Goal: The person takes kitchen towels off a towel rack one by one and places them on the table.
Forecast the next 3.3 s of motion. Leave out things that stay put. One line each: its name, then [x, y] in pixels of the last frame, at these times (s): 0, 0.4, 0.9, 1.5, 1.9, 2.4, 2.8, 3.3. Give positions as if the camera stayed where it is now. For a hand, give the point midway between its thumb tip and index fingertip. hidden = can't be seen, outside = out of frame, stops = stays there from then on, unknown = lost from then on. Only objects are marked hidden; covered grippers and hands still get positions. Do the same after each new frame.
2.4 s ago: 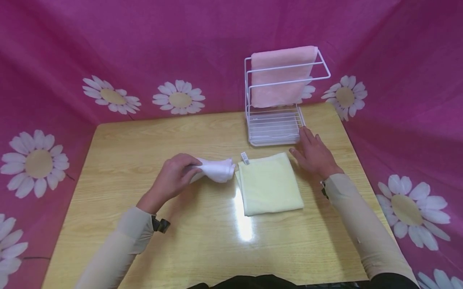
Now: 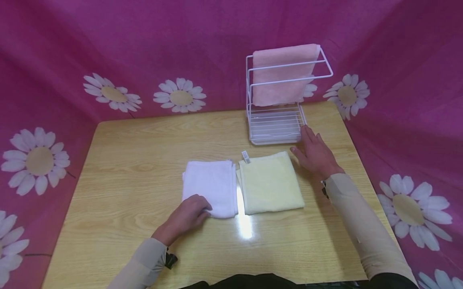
left hand: [214, 209] [214, 209] [226, 180] [248, 142] [254, 117] [263, 87] [267, 73] [271, 61]

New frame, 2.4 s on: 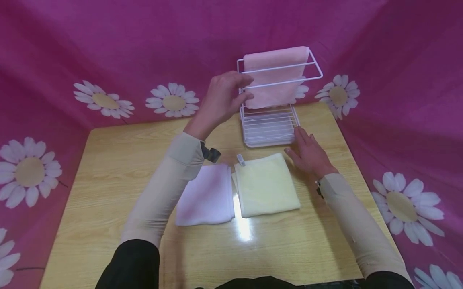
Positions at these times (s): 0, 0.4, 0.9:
left hand: [254, 90] [258, 76] [261, 64]

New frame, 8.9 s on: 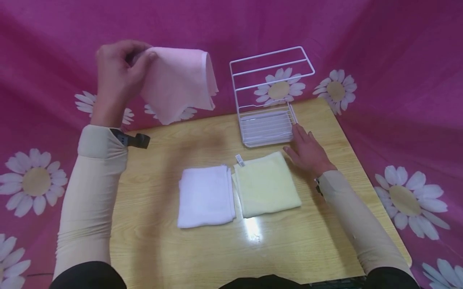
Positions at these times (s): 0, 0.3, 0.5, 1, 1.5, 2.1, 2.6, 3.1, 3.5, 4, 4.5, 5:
pink folded towel: hidden [171, 93] [167, 102] [163, 121] [157, 136] [149, 150] [143, 155] [143, 160] [141, 163] [143, 165] [143, 169] [147, 174]

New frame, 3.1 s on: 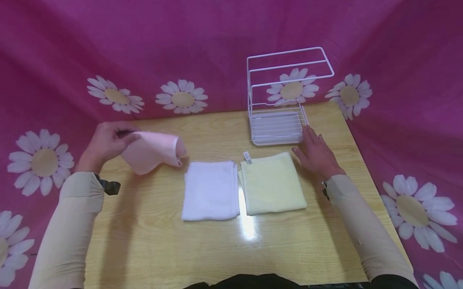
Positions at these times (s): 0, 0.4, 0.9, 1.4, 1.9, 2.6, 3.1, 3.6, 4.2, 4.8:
pink folded towel: [153, 150] [150, 153] [152, 155] [151, 159] [156, 165] [160, 173] [161, 180] [160, 184] [158, 189] [157, 193]
left hand: [147, 134] [146, 136] [149, 139] [147, 145] [150, 155] [151, 170] [152, 185] [151, 195] [153, 205] [156, 212]

